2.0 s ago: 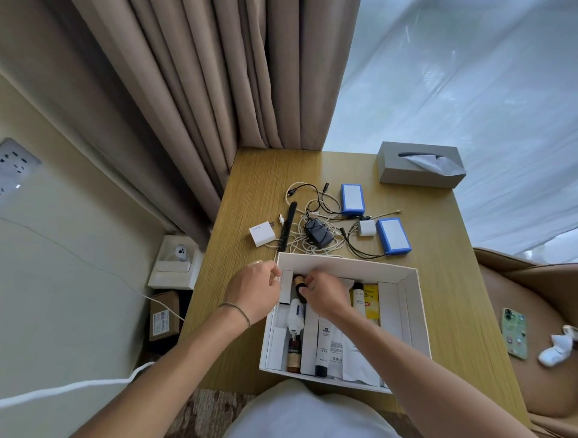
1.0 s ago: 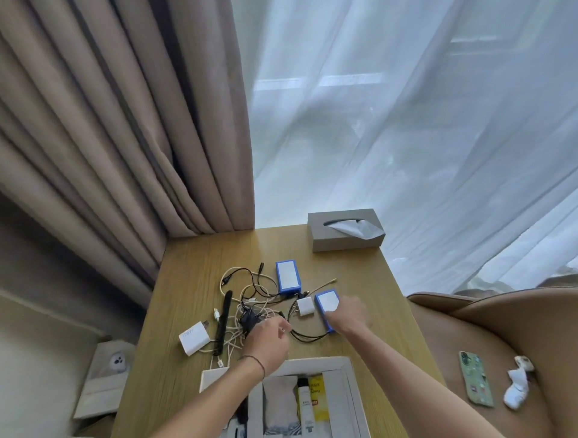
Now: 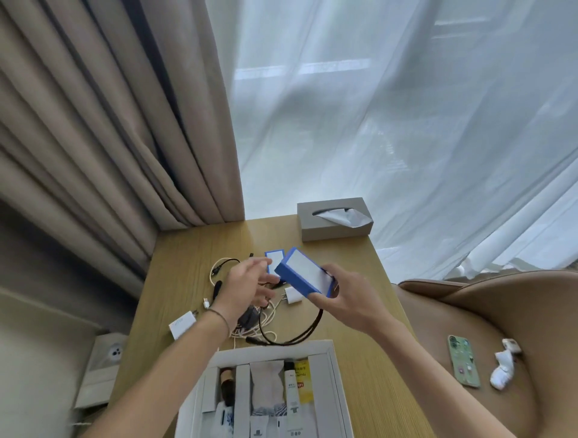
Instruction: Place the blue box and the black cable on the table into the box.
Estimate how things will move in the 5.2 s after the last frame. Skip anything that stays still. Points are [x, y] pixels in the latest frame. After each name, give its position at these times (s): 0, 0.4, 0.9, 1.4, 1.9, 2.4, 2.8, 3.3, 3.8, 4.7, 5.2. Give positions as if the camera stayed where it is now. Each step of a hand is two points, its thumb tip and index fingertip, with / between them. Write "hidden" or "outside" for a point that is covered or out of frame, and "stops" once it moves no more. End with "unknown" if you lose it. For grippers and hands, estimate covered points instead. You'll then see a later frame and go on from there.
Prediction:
blue box with black cable: [305, 274] [276, 321] [266, 373] [281, 377] stops
left hand: [263, 262]/[273, 263] [275, 317]/[277, 306] [262, 383]/[261, 366] [273, 386]/[268, 382] [266, 384]/[265, 381] [261, 391]/[260, 411] outside/[259, 432] [261, 417]/[257, 431] [253, 391]/[250, 400] [216, 333]/[214, 354] [216, 335]/[212, 354]
right hand: [310, 294]/[315, 270] [294, 334]/[293, 296] [288, 382]/[269, 395] [296, 408]/[285, 416] [297, 427]/[289, 431] [290, 427]/[282, 428] [294, 432]/[283, 436] [285, 421]/[279, 436] [285, 378]/[280, 415] [262, 272]/[279, 258] [265, 264]/[283, 250]

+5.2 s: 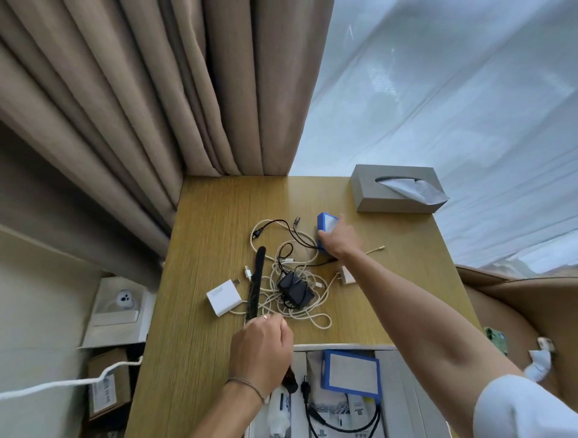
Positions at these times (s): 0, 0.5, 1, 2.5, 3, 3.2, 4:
blue box with black cable: [328, 228] [335, 259] [370, 357] outside outside outside outside
left hand: [280, 319]/[277, 342] [306, 313]/[302, 287] [372, 392]/[369, 346] [350, 424]/[361, 431] [340, 436]/[347, 410] outside/[338, 402] outside/[365, 405]
right hand: [321, 233]/[340, 218] [332, 262]/[353, 234] [380, 356]/[379, 326] [397, 390]/[384, 380] [349, 430]/[352, 390] [343, 429]/[344, 415] [372, 412]/[358, 407]

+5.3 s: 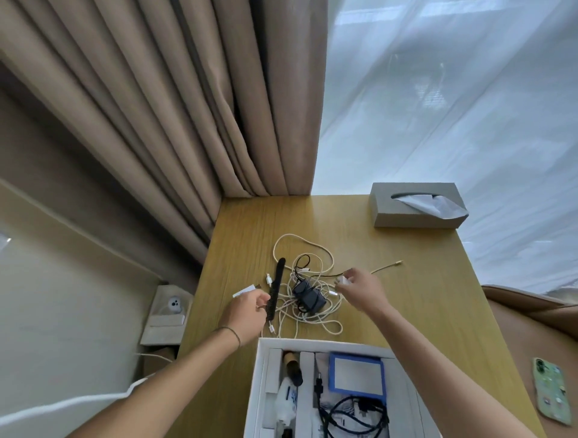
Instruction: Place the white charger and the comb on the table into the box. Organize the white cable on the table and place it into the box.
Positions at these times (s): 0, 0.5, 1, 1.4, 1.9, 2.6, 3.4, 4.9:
small white charger: [342, 282] [327, 315] [340, 367] [328, 432] outside hidden hidden hidden
black comb: [275, 289] [276, 278] [280, 273] [283, 284] [255, 334] [287, 405] [307, 418] [294, 420]
left hand: [259, 306]/[270, 297] [270, 293]/[268, 284] [273, 288]/[271, 291] [269, 291]/[274, 314] [251, 367]/[258, 359] outside/[282, 402] [247, 433]/[251, 401] [258, 311]/[252, 283]
right hand: [335, 284]/[341, 277] [323, 301]/[317, 304] [345, 340]/[317, 358] [316, 424]/[309, 420] outside [294, 408]/[285, 424] [312, 413]/[314, 427] [296, 323]/[289, 324]

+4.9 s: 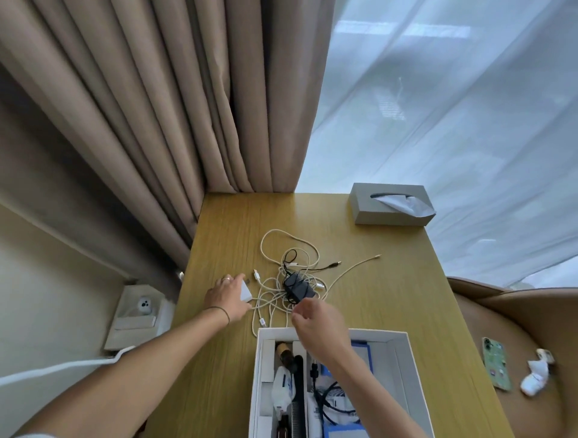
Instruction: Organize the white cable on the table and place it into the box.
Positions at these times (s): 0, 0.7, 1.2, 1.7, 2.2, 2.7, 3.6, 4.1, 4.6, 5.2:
large white charger: [244, 291] [230, 300] [229, 315] [302, 367] [354, 405] [339, 398] stops
white USB cable: [287, 256] [287, 256] [280, 261] [297, 264] [336, 281] [334, 276] [234, 255] [298, 282] [218, 256] [248, 309]
left hand: [250, 304]/[243, 276] [238, 299]/[227, 278] [235, 314]/[221, 291] [315, 382]/[306, 339] [359, 420]/[362, 380] [339, 297]/[347, 286] [55, 241]/[87, 247] [303, 270]/[305, 293] [157, 231]/[177, 268] [253, 286]/[266, 284]
right hand: [295, 311]/[288, 313] [276, 290]/[271, 292] [271, 288]/[270, 292] [308, 268]/[304, 271] [356, 281]/[351, 285] [345, 281]/[340, 292] [327, 278]/[327, 291] [298, 279]/[300, 307] [318, 277]/[320, 290] [273, 340]/[268, 354]

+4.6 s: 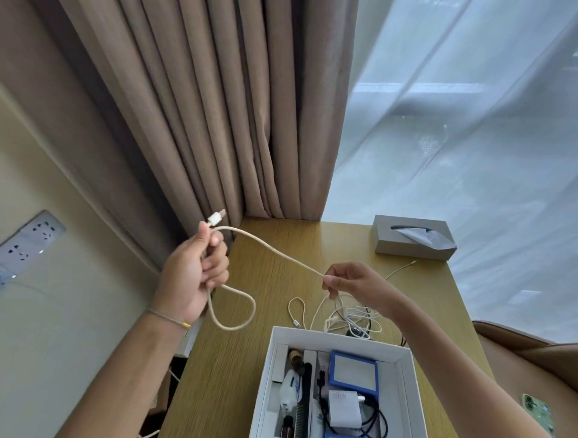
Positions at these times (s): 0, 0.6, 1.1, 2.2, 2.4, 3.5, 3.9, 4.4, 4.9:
white USB cable: [244, 248] [261, 292] [288, 325] [351, 381] [342, 377] [311, 411] stops
long white cable: [348, 318] [348, 318] [348, 318] [348, 318] [348, 318] [348, 318] [348, 318] [348, 318] [371, 274]
left hand: [205, 220]/[215, 244] [266, 272]/[276, 272] [294, 297]/[289, 327] [339, 333]/[354, 361] [331, 346]/[341, 376] [297, 370]/[311, 376] [312, 314]/[323, 320] [311, 302]/[316, 304] [322, 307]/[317, 310]
right hand: [322, 278]/[323, 289] [278, 318]/[273, 332] [309, 334]/[313, 335] [336, 418]/[335, 397] [342, 407]/[330, 397] [355, 420]/[325, 391] [366, 331]/[350, 321] [359, 307]/[348, 303] [360, 313]/[349, 308]

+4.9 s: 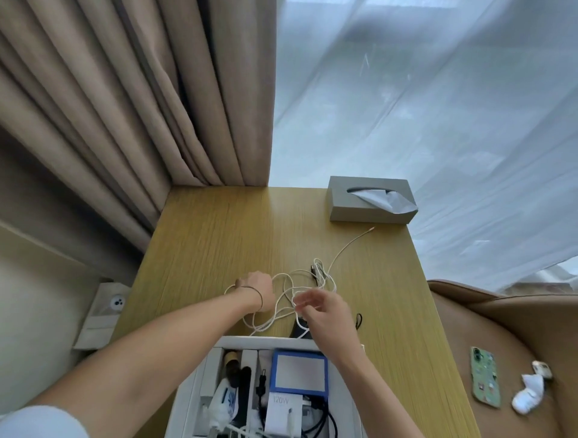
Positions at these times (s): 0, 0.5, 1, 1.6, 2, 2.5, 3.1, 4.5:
long white cable: [289, 295] [297, 296] [260, 295] [162, 355] [231, 361] [149, 376] [217, 395] [209, 433]
left hand: [267, 293]/[261, 297] [293, 263]/[282, 282] [268, 221]/[271, 237] [160, 165]/[172, 175] [271, 303]/[230, 336] [171, 200]/[191, 245] [251, 338]/[251, 369] [279, 411]/[261, 395]
right hand: [305, 306]/[292, 301] [328, 285]/[322, 265] [258, 281]/[248, 270] [253, 305]/[254, 341] [256, 277]/[272, 327] [223, 351]/[235, 390] [246, 329]/[254, 333] [279, 281]/[262, 319]

